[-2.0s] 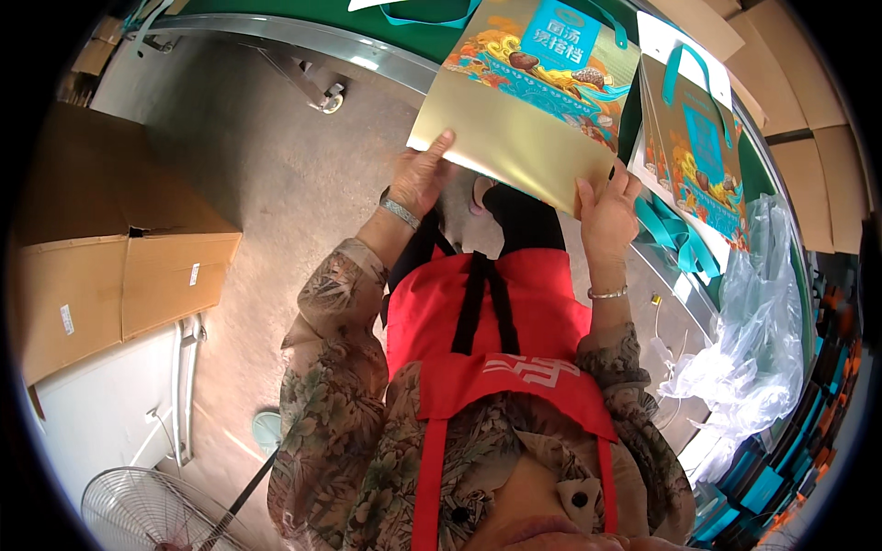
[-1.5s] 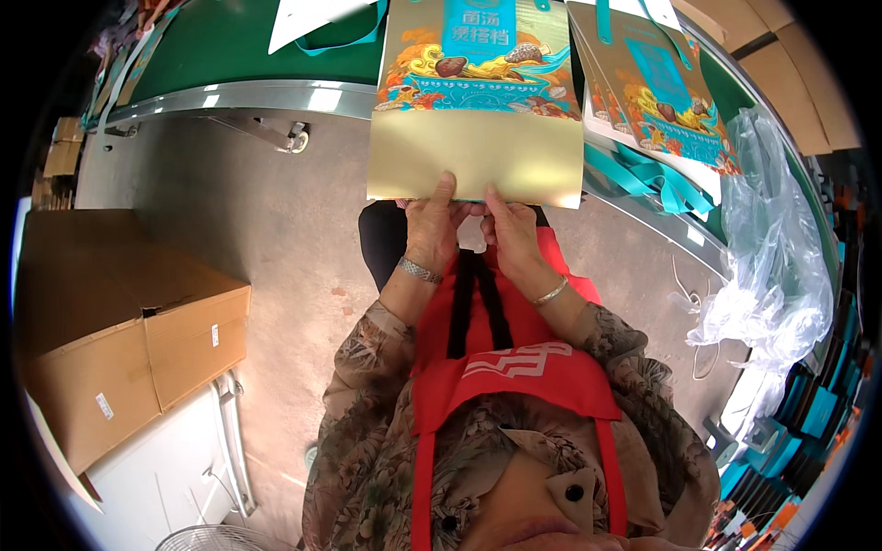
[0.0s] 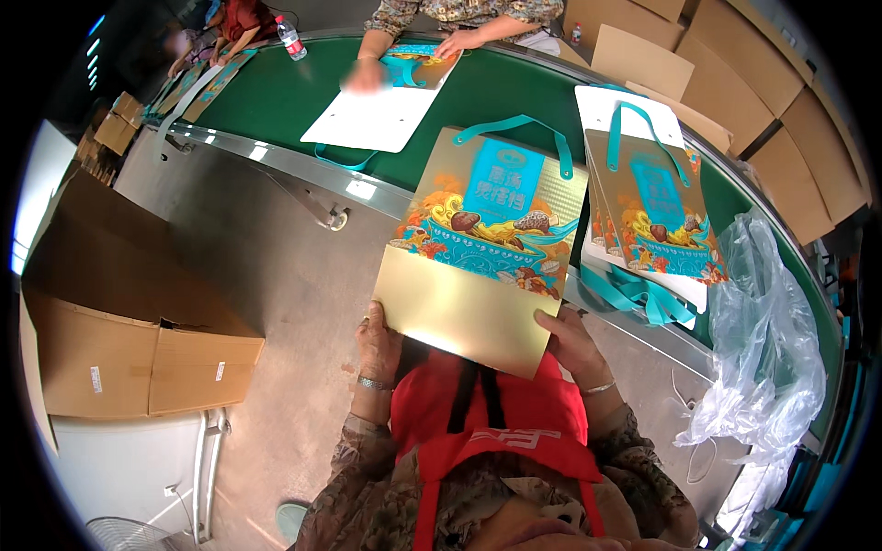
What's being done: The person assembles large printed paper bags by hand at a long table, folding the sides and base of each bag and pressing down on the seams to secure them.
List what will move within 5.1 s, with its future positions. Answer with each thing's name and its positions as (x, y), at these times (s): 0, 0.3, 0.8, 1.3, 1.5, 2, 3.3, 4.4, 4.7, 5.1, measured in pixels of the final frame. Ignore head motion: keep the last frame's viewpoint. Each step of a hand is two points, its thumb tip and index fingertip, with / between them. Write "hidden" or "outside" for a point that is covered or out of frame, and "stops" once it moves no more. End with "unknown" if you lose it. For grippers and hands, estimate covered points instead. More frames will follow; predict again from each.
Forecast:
gold and teal printed paper bag: (485, 245) (473, 239) (480, 183) (480, 140) (487, 133) (480, 134) stops
gold and teal printed paper bag: (652, 196) (652, 196) (652, 196) (652, 196) (652, 196) (650, 194) (621, 268) (722, 202) (779, 154) (676, 217)
left hand: (376, 302)/(389, 295) (428, 320)/(432, 307) (451, 243)/(450, 244) (476, 201)/(478, 210) (480, 195)/(483, 212) (483, 194)/(486, 224) (546, 296)/(550, 258) (640, 216)/(642, 174) (690, 97)/(688, 56) (612, 291)/(624, 249)
right hand: (535, 315)/(525, 302) (513, 311)/(508, 295) (515, 276)/(505, 288) (536, 318)/(528, 313) (624, 275)/(645, 243) (607, 254)/(627, 238) (691, 245)/(711, 216) (834, 188)/(831, 167) unknown

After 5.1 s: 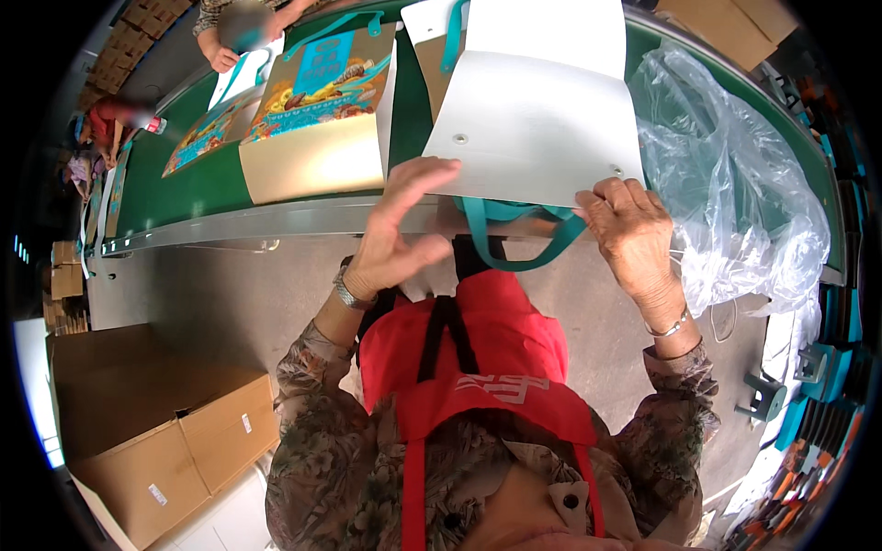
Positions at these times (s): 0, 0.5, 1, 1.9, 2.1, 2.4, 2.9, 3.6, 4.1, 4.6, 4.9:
gold and teal printed paper bag: (540, 83) (536, 112) (543, 126) (561, 100) (557, 100) (569, 103) (560, 128) (549, 129) (539, 124) (541, 120) (545, 107)
left hand: (443, 221)/(449, 161) (474, 214)/(461, 198) (478, 193)/(446, 200) (470, 167)/(448, 144) (483, 194)/(502, 152) (496, 199)/(525, 175) (472, 215)/(490, 196) (444, 192)/(435, 198) (452, 155)/(425, 182) (455, 166)/(428, 176) (487, 170)/(470, 133)
right hand: (587, 219)/(586, 203) (581, 230)/(583, 221) (574, 217)/(584, 221) (520, 194)/(517, 158) (514, 204)/(512, 170) (580, 224)/(581, 194) (592, 243)/(605, 230) (624, 241)/(628, 238) (605, 190)/(612, 205) (543, 200)/(567, 153) (497, 221)/(524, 155)

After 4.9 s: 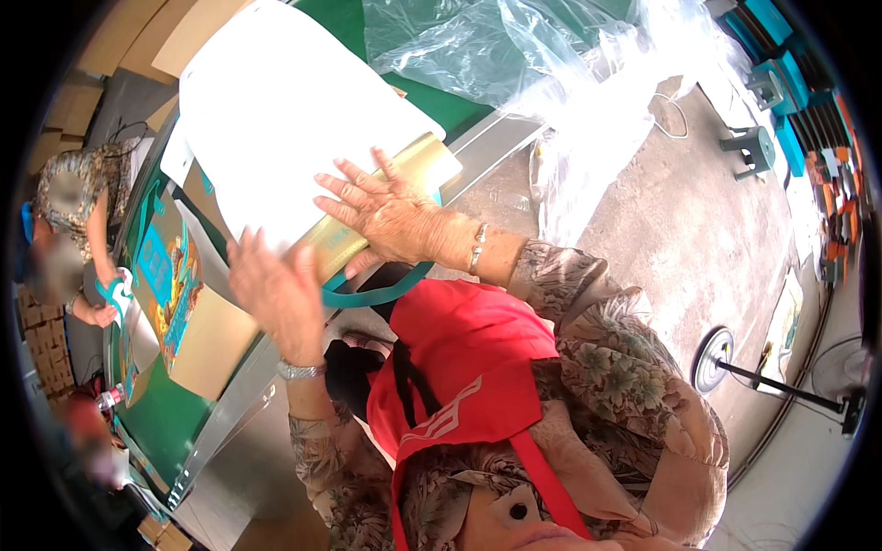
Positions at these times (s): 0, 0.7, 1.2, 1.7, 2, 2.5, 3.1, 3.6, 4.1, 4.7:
gold and teal printed paper bag: (303, 138) (297, 145) (289, 139) (289, 139) (290, 140) (287, 135) (301, 196) (348, 262) (206, 50) (298, 55)
left hand: (307, 241)/(267, 228) (339, 236)/(296, 204) (344, 239)/(296, 208) (372, 255)/(306, 208) (375, 259)/(308, 210) (362, 250)/(306, 211) (350, 338)/(334, 296) (399, 466)/(388, 436) unknown
right hand: (356, 268)/(323, 197) (409, 207)/(416, 113) (413, 139)/(435, 102) (417, 141)/(443, 94) (409, 137)/(435, 100) (413, 138)/(423, 106) (468, 194)/(453, 111) (440, 172)/(404, 121) (449, 108)/(445, 69) (437, 7)/(432, 3)

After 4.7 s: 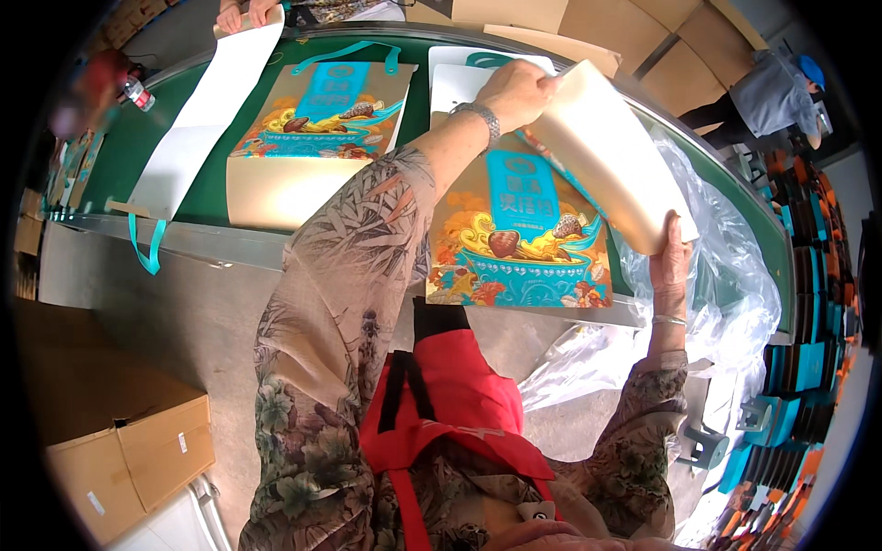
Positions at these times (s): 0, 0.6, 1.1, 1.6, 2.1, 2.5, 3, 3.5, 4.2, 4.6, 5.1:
gold and teal printed paper bag: (606, 154) (587, 154) (579, 151) (633, 157) (607, 138) (516, 183) (520, 189) (514, 180) (505, 151) (541, 15) (604, 76)
left hand: (566, 82)/(541, 103) (522, 123)/(501, 133) (513, 120)/(496, 118) (630, 122)/(623, 116) (540, 200)/(525, 188) (439, 240)/(426, 229) (476, 271)/(468, 218) (494, 287)/(491, 232) (483, 229)/(500, 199) (382, 31)/(402, 3) (335, 97)/(353, 86)
right hand: (672, 219)/(665, 207) (652, 194)/(647, 199) (641, 194)/(636, 190) (646, 236)/(621, 228) (669, 218)/(657, 203) (583, 214)/(612, 209) (488, 259)/(513, 210) (563, 246)/(608, 221) (589, 227)/(587, 214) (596, 211)/(598, 198) (672, 171)/(665, 141)

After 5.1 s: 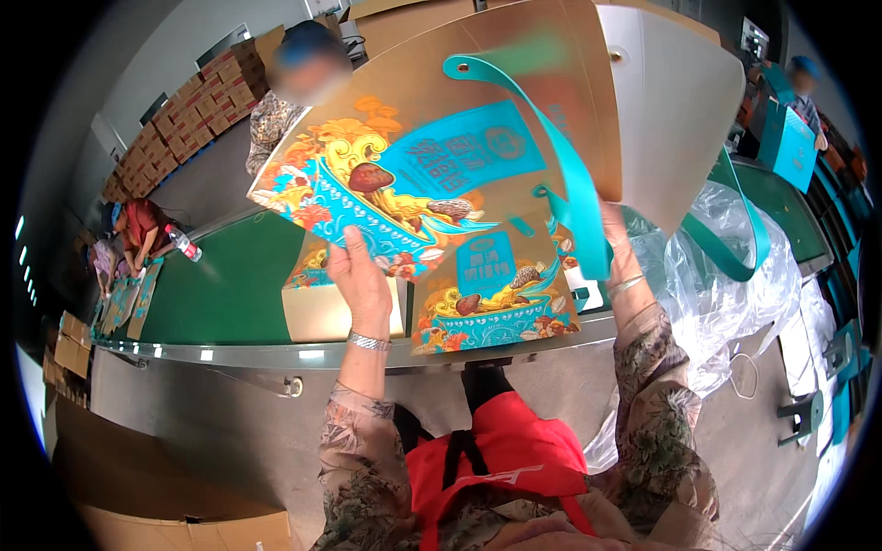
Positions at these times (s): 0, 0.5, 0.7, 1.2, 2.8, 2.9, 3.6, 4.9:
gold and teal printed paper bag: (496, 152) (487, 294) (481, 310) (506, 256) (517, 258) (516, 258) (521, 250) (523, 238)
left hand: (349, 228)/(358, 220) (402, 295)/(420, 279) (402, 317)/(404, 299) (436, 326)/(416, 309) (465, 335)/(441, 342) (465, 335)/(442, 340) (528, 341)/(536, 315) (548, 327)/(546, 304)
right hand: (581, 184)/(574, 166) (562, 307)/(557, 292) (550, 353)/(533, 332) (584, 209)/(591, 185) (564, 317)/(585, 314) (564, 315)/(584, 314) (580, 332)/(573, 312) (608, 304)/(600, 290)

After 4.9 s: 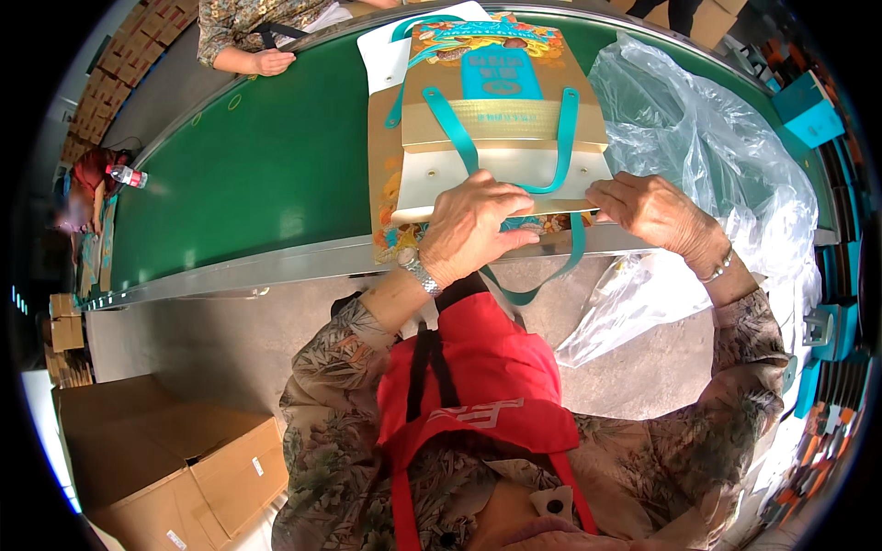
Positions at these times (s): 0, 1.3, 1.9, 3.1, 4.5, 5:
gold and teal printed paper bag: (499, 113) (509, 178) (534, 166) (501, 154) (500, 139) (494, 147)
left hand: (529, 237)/(528, 207) (441, 303)/(437, 278) (395, 198)/(402, 214) (431, 210)/(416, 232) (429, 197)/(416, 212) (421, 206)/(417, 209)
right hand: (610, 216)/(602, 197) (575, 276)/(564, 221) (721, 135)/(650, 70) (518, 221)/(542, 211) (533, 186)/(546, 157) (447, 205)/(456, 190)

